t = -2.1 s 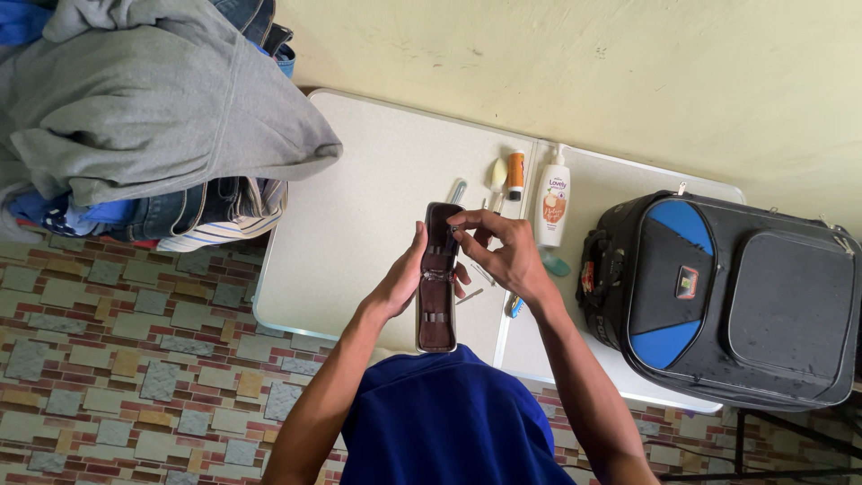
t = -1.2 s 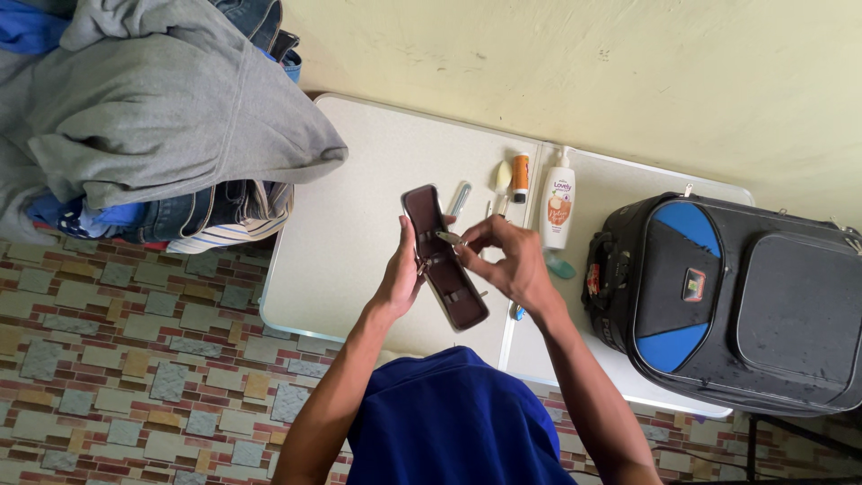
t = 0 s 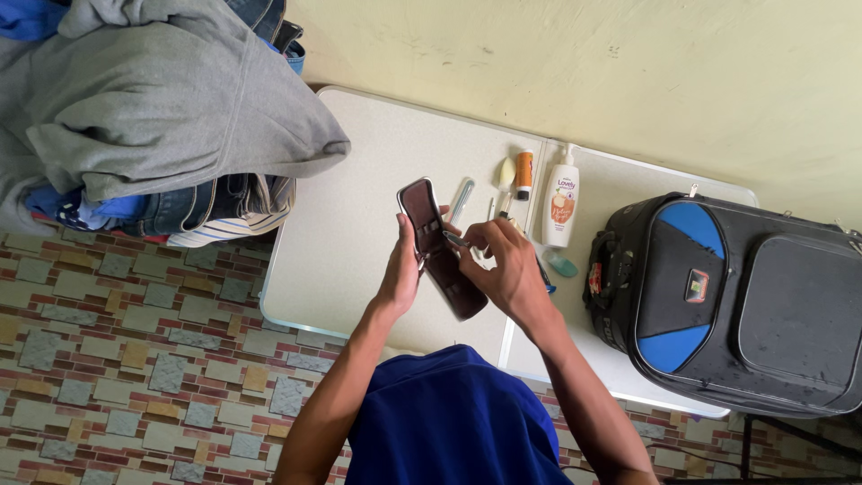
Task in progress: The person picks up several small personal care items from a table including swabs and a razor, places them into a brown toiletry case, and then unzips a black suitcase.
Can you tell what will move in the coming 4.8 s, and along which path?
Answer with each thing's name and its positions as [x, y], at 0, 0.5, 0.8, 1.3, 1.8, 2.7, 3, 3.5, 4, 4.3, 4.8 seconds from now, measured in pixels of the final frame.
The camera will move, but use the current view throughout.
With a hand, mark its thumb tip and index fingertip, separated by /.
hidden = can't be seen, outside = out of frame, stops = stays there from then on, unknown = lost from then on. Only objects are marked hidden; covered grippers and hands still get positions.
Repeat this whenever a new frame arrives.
brown manicure case: [440, 251] [424, 281] [414, 283] stops
silver nail clipper: [455, 240] [452, 243] [443, 254] [444, 259] [444, 264] [450, 267] [453, 268] [453, 264] [450, 269] [445, 270] [440, 273]
left hand: [400, 216]/[449, 210] [441, 264]/[443, 240] [437, 268]/[440, 247] [440, 266]/[448, 253] [437, 266]/[448, 263] [445, 273]/[450, 266] [449, 273]/[453, 263] [447, 271]/[449, 262] [446, 269]/[451, 260] [441, 254]/[452, 261] [431, 247]/[449, 262]
right hand: [465, 252]/[470, 240] [478, 249]/[463, 230] [467, 255]/[448, 238] [466, 257]/[449, 241] [464, 262]/[448, 247] [464, 269]/[463, 257] [469, 270]/[466, 262] [467, 270]/[463, 254] [464, 265]/[454, 250] [457, 269]/[450, 253] [459, 276]/[443, 259]

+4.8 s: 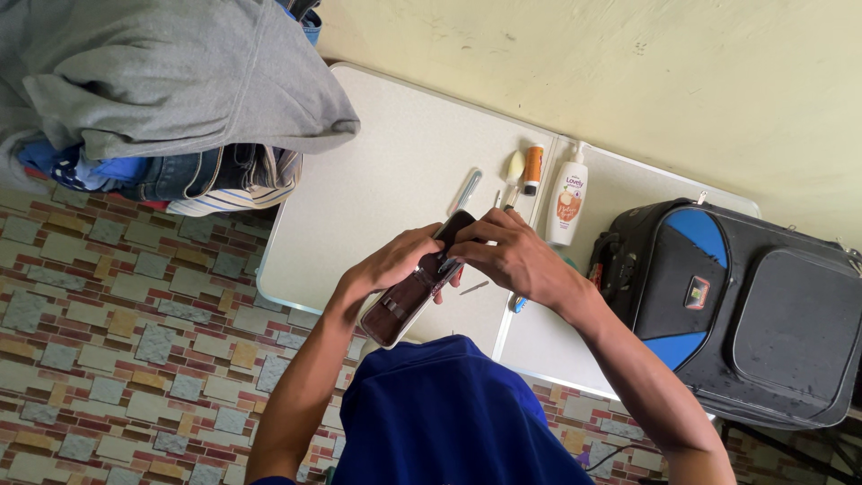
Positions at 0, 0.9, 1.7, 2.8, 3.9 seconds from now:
brown manicure case: [418, 280] [426, 271] [428, 248] [424, 256] [440, 242]
silver nail clipper: [447, 265] [452, 250] [425, 224] [424, 234] [433, 220]
metal nail file: [474, 288] [474, 288] [474, 288] [472, 287] [518, 265]
left hand: [440, 239]/[456, 255] [441, 227]/[457, 241] [400, 215]/[431, 217] [394, 222]/[427, 225] [433, 223]/[431, 211]
right hand: [467, 270]/[452, 252] [471, 247]/[464, 226] [494, 263]/[494, 256] [483, 288]/[486, 280] [501, 274]/[499, 273]

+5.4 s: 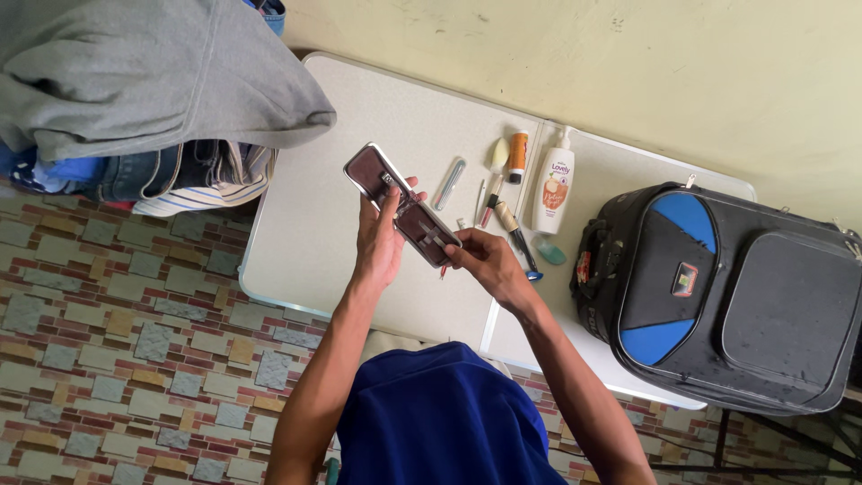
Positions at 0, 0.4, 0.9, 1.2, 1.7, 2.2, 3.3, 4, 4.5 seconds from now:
brown manicure case: [403, 206] [400, 201] [397, 200] [401, 207] [411, 218] [418, 252] [442, 248] [447, 227] [460, 250]
silver nail clipper: [389, 181] [388, 176] [386, 176] [392, 184] [404, 193] [417, 230] [445, 221] [447, 195] [467, 219]
metal nail file: [442, 241] [427, 229] [417, 223] [422, 233] [430, 247] [437, 281] [458, 286] [466, 268] [468, 294]
metal tweezers: hidden hidden hidden hidden [481, 254] [492, 262] [501, 240] [488, 270] [507, 237]
left hand: [393, 190]/[390, 171] [391, 184]/[389, 165] [387, 184]/[388, 166] [383, 189]/[390, 173] [373, 195]/[408, 187] [389, 231]/[421, 227] [411, 218]/[447, 217] [409, 194]/[453, 196] [430, 216]/[474, 224]
right hand: [448, 250]/[445, 248] [438, 239]/[439, 242] [440, 225]/[433, 240] [460, 235]/[444, 241] [519, 232]/[509, 230] [494, 259]/[499, 266] [504, 246]/[503, 243] [487, 281]/[499, 267] [515, 239]/[511, 227]

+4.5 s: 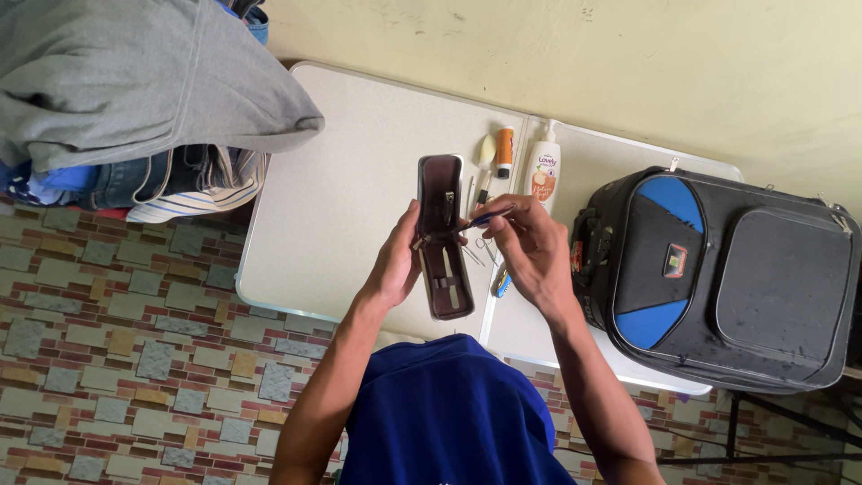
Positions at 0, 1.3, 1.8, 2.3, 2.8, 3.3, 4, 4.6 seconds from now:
brown manicure case: [443, 237] [446, 242] [449, 248] [441, 226] [415, 196] [412, 189] [406, 182] [403, 182]
silver nail clipper: [448, 206] [461, 215] [466, 221] [442, 192] [407, 164] [402, 156] [394, 150] [394, 150]
metal nail file: [450, 276] [435, 282] [440, 292] [452, 268] [440, 231] [440, 228] [434, 221] [430, 226]
metal tweezers: [485, 218] [484, 230] [494, 230] [478, 254] [459, 256] [439, 244] [432, 234] [425, 232]
left hand: [413, 204]/[456, 211] [424, 214]/[451, 207] [443, 237]/[445, 212] [428, 227]/[420, 185] [411, 204]/[384, 163] [408, 195]/[378, 154] [403, 194]/[372, 152] [401, 193]/[369, 149]
right hand: [492, 220]/[489, 208] [501, 237]/[510, 215] [516, 225]/[525, 200] [500, 252]/[507, 234] [478, 271]/[482, 264] [458, 284]/[446, 266] [456, 269]/[451, 246] [490, 251]/[495, 244]

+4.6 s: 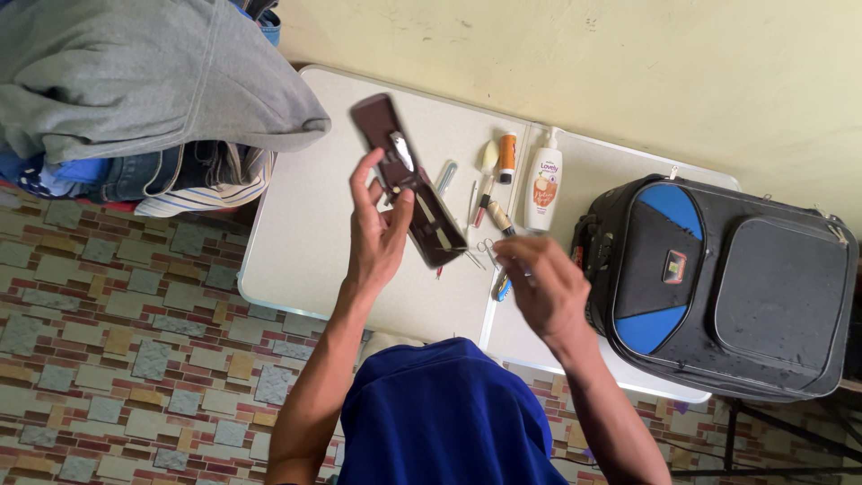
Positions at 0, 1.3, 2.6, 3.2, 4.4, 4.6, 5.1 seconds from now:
brown manicure case: [409, 182] [456, 230] [455, 222] [404, 226] [405, 160] [414, 162] [425, 171]
silver nail clipper: [401, 150] [465, 195] [462, 191] [403, 204] [393, 134] [403, 138] [411, 148]
metal nail file: [435, 225] [460, 286] [462, 270] [418, 260] [434, 194] [446, 196] [460, 202]
metal tweezers: [430, 232] [451, 278] [453, 270] [412, 263] [429, 201] [440, 203] [453, 209]
red cuticle tool: [439, 271] [439, 271] [439, 271] [439, 271] [452, 230] [456, 232] [451, 218]
left hand: [407, 192]/[377, 149] [435, 225]/[444, 191] [446, 231]/[436, 189] [390, 223]/[390, 202] [387, 166]/[395, 153] [397, 172]/[402, 154] [407, 180]/[414, 171]
right hand: [495, 250]/[501, 243] [450, 252]/[455, 231] [467, 235]/[473, 211] [454, 259]/[459, 261] [462, 241]/[468, 239] [466, 240]/[475, 244] [469, 233]/[466, 218]

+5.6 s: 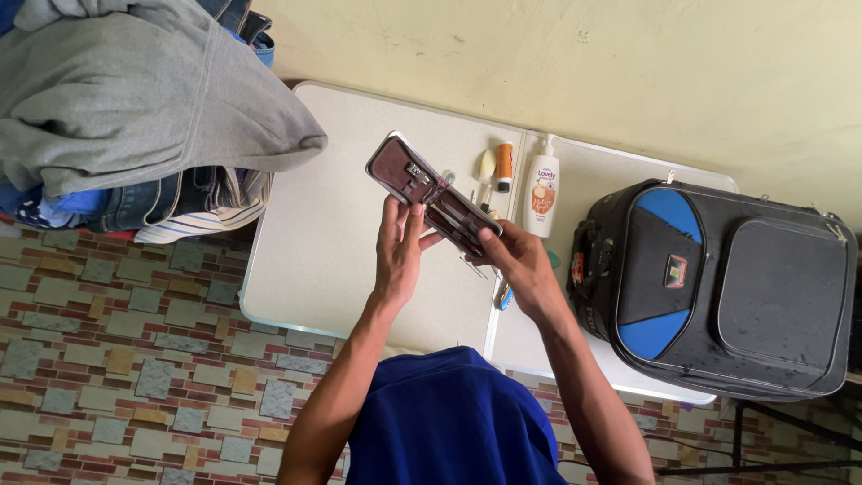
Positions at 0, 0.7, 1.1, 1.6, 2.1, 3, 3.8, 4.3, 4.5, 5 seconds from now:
brown manicure case: [432, 194] [420, 209] [425, 208] [430, 201] [431, 199] [417, 217] [416, 223] [421, 227] [432, 231] [456, 241]
silver nail clipper: [419, 175] [411, 189] [418, 187] [424, 185] [425, 183] [410, 197] [410, 204] [418, 204] [431, 208] [452, 213]
metal nail file: [465, 222] [445, 236] [450, 232] [455, 220] [457, 221] [437, 242] [436, 249] [438, 257] [448, 261] [473, 280]
metal tweezers: [459, 229] [441, 243] [445, 237] [450, 226] [452, 227] [432, 246] [431, 252] [433, 259] [442, 264] [465, 282]
red cuticle tool: [457, 237] [438, 250] [443, 244] [446, 232] [448, 232] [428, 250] [427, 257] [429, 265] [438, 270] [459, 291]
thin metal pick: hidden [475, 263] [475, 263] [475, 263] [475, 263] [475, 263] [472, 262] [508, 239] [508, 236] [478, 250]
left hand: [415, 205]/[422, 190] [414, 218]/[412, 203] [438, 235]/[414, 198] [435, 222]/[418, 197] [436, 219]/[422, 195] [415, 215]/[409, 213] [415, 221]/[409, 214] [413, 225]/[415, 217] [417, 225]/[427, 220] [431, 234]/[439, 247]
right hand: [483, 233]/[473, 232] [513, 230]/[504, 231] [480, 248]/[467, 241] [460, 245]/[454, 230] [462, 241]/[454, 231] [479, 265]/[483, 267] [480, 267]/[484, 266] [512, 245]/[508, 240] [515, 241]/[507, 236] [485, 260]/[493, 236]

